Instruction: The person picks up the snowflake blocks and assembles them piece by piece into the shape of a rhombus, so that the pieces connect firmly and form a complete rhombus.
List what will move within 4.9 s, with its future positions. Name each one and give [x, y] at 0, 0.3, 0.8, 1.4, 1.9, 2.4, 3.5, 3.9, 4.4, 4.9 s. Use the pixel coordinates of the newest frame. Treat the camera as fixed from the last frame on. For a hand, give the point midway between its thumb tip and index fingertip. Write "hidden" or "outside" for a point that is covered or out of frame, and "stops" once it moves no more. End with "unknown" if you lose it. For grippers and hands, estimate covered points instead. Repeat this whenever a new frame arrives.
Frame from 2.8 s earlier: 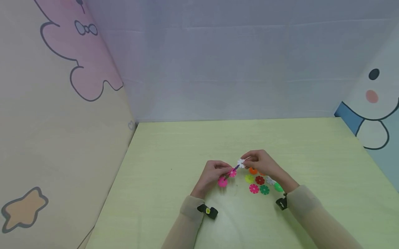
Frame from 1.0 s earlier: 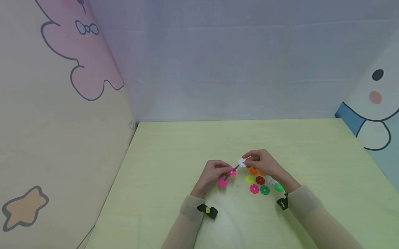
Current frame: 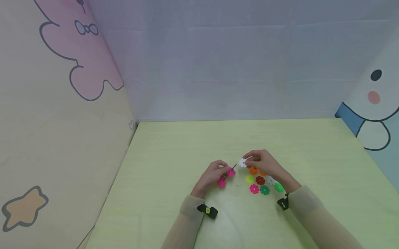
white snowflake block: [243, 163] [242, 163] [242, 163] [241, 164] [240, 164] [239, 164] [240, 164] [237, 165] stops
right hand: [244, 161] [243, 161] [243, 161] [242, 162] [241, 164] [240, 166] [239, 166] [237, 166] [239, 166] [259, 164]

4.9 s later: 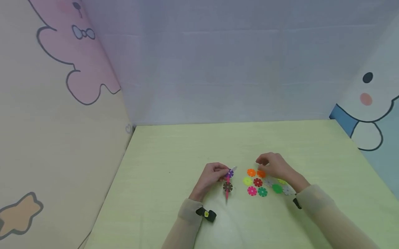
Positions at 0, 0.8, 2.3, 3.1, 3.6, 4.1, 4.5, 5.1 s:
pink snowflake block: [275, 172] [273, 173] [255, 162] [243, 165] [240, 166] stops
right hand: [256, 165] [272, 172] [256, 161] [243, 164] [240, 165] stops

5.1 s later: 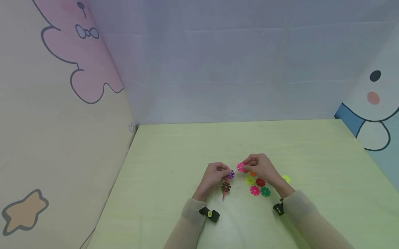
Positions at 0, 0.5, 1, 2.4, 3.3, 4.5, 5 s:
linked snowflake block chain: [228, 182] [227, 182] [228, 182] [228, 190] stops
orange snowflake block: hidden hidden hidden hidden [264, 173] [253, 164] [242, 168]
right hand: [241, 166] [241, 167] [241, 166] [236, 167] [261, 172] [253, 163] [242, 166]

